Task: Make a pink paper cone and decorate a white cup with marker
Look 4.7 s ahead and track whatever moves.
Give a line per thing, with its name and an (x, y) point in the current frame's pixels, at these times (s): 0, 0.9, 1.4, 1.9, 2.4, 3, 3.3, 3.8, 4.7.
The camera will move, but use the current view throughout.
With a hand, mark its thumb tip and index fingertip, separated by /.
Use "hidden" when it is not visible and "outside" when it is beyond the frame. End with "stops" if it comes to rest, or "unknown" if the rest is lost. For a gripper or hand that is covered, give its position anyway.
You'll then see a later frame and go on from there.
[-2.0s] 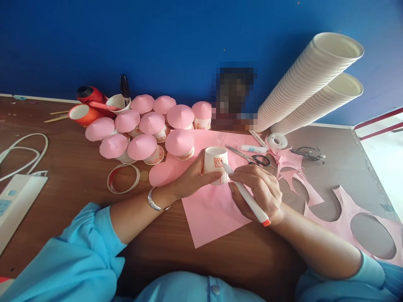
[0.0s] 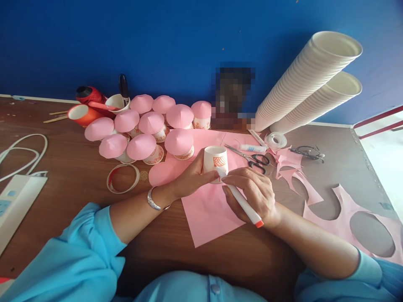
white marker with red end: (240, 198) (247, 190) (246, 190) (244, 193) (243, 196) (241, 198) (247, 197) (247, 189) (245, 190)
left hand: (225, 172)/(218, 160) (225, 172)/(224, 157) (224, 171)/(223, 156) (223, 171)/(223, 153) (223, 171)/(222, 155) (224, 172)/(222, 156) (224, 172)/(224, 158) (225, 169)/(226, 164) (224, 171)/(224, 162)
right hand: (229, 184)/(221, 181) (233, 176)/(230, 173) (232, 177)/(228, 174) (231, 179)/(226, 178) (229, 182)/(225, 182) (229, 185)/(222, 181) (233, 183)/(228, 180) (234, 177)/(230, 174) (232, 177)/(228, 174)

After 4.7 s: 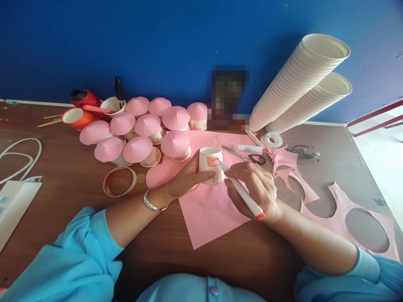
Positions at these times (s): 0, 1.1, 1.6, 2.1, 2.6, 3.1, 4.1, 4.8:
white marker with red end: (241, 190) (237, 197) (245, 192) (239, 197) (240, 140) (228, 112) (247, 199) (239, 197)
left hand: (221, 172)/(220, 163) (221, 170)/(216, 161) (221, 171)/(222, 164) (218, 170)/(216, 157) (215, 170)/(219, 155) (215, 171)/(217, 154) (221, 171)/(218, 162) (220, 171)/(213, 166)
right hand: (228, 178)/(224, 175) (226, 185)/(217, 178) (233, 179)/(228, 176) (227, 185)/(219, 181) (237, 145)/(224, 140) (238, 118)/(225, 119) (231, 188)/(221, 177) (227, 183)/(222, 183)

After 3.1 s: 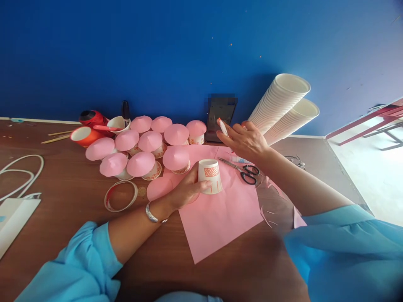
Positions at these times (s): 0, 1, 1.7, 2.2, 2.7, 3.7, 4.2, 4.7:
white marker with red end: (224, 128) (243, 207) (236, 205) (236, 205) (235, 206) (240, 198) stops
left hand: (214, 182)/(215, 167) (219, 182)/(217, 174) (219, 183)/(212, 178) (218, 182)/(214, 170) (219, 183)/(214, 174) (223, 180)/(218, 181) (219, 182)/(217, 175) (215, 182)/(217, 166)
right hand: (232, 134)/(221, 134) (229, 197)/(219, 187) (225, 193)/(220, 193) (225, 192)/(220, 192) (223, 193)/(220, 194) (229, 187)/(226, 185) stops

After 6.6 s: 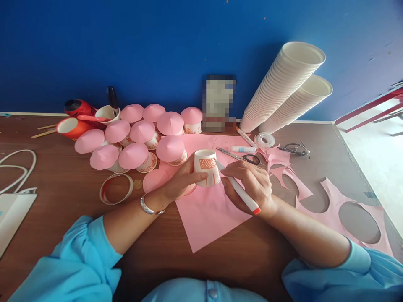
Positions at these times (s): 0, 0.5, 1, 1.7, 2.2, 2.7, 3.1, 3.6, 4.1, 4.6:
white marker with red end: (238, 188) (237, 189) (236, 193) (233, 197) (238, 190) (237, 189) (236, 190) (234, 196) (237, 197) (238, 189)
left hand: (212, 173)/(212, 163) (213, 173)/(214, 164) (213, 173)/(211, 165) (213, 172)/(211, 161) (215, 172)/(216, 170) (214, 174)/(215, 167) (215, 173)/(216, 168) (215, 173)/(211, 167) (214, 173)/(209, 170) (215, 173)/(217, 170)
right hand: (225, 176)/(221, 177) (225, 176)/(221, 177) (224, 180)/(219, 182) (221, 183)/(217, 186) (226, 177)/(223, 179) (225, 176)/(222, 178) (225, 177)/(220, 179) (222, 182)/(218, 185) (223, 183)/(220, 185) (226, 177)/(221, 178)

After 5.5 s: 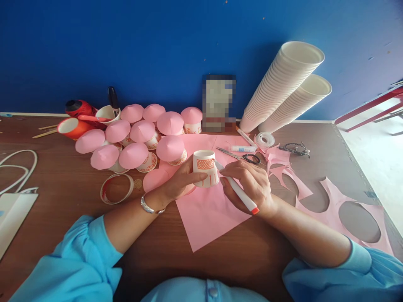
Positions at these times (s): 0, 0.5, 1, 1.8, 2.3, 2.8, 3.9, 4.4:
white marker with red end: (237, 187) (235, 192) (233, 196) (238, 190) (236, 188) (235, 191) (240, 192) (228, 168)
left hand: (214, 173)/(215, 168) (212, 173)/(213, 166) (212, 172)/(210, 168) (211, 172)/(217, 167) (211, 173)/(215, 163) (210, 173)/(213, 165) (210, 172)/(214, 166) (206, 172)/(210, 157)
right hand: (226, 175)/(221, 177) (223, 179)/(219, 181) (222, 182)/(218, 184) (225, 177)/(221, 179) (225, 177)/(220, 178) (224, 179)/(219, 180) (227, 181)/(220, 176) (207, 185)/(212, 158)

